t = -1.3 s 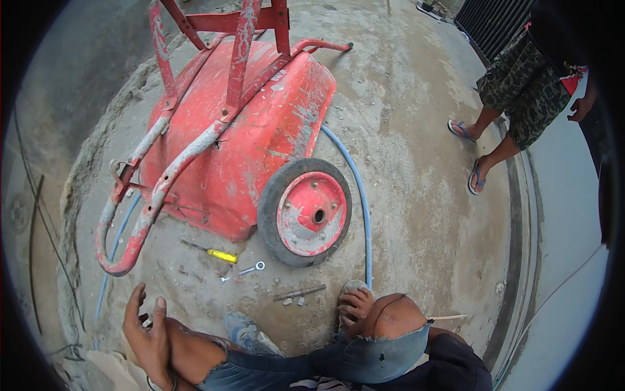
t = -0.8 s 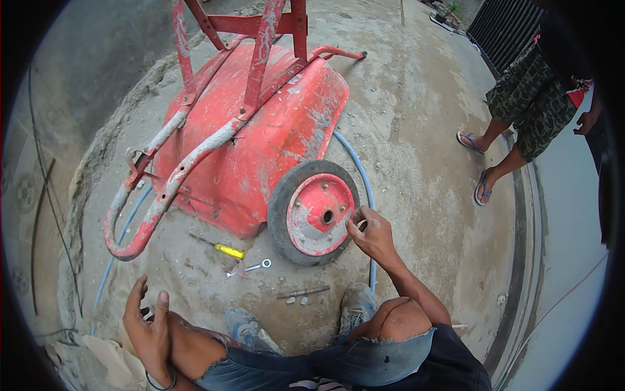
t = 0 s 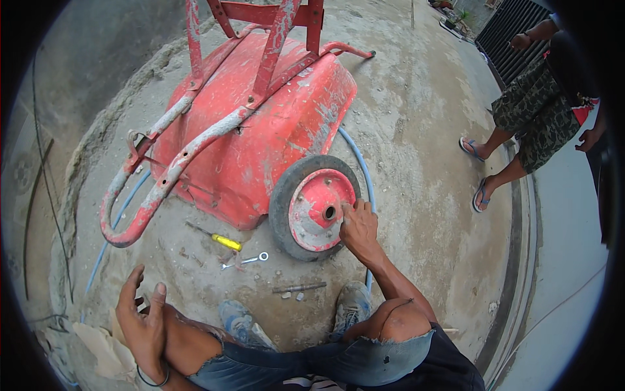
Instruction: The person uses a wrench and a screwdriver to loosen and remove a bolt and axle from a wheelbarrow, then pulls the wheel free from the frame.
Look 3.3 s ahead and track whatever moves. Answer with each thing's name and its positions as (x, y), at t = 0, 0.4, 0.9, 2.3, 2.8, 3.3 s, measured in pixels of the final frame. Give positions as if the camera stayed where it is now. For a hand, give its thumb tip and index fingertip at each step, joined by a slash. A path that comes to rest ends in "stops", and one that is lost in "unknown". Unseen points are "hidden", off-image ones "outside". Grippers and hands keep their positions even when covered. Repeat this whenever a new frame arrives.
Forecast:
left hand: (158, 287)/(139, 268) (159, 288)/(141, 269) (161, 286)/(142, 266) (160, 288)/(141, 270) (160, 286)/(141, 268) (177, 274)/(155, 256)
right hand: (347, 218)/(348, 212) (340, 217)/(342, 209) (373, 216)/(388, 227) (332, 242)/(328, 219) (338, 254)/(339, 223) (378, 325)/(372, 320)

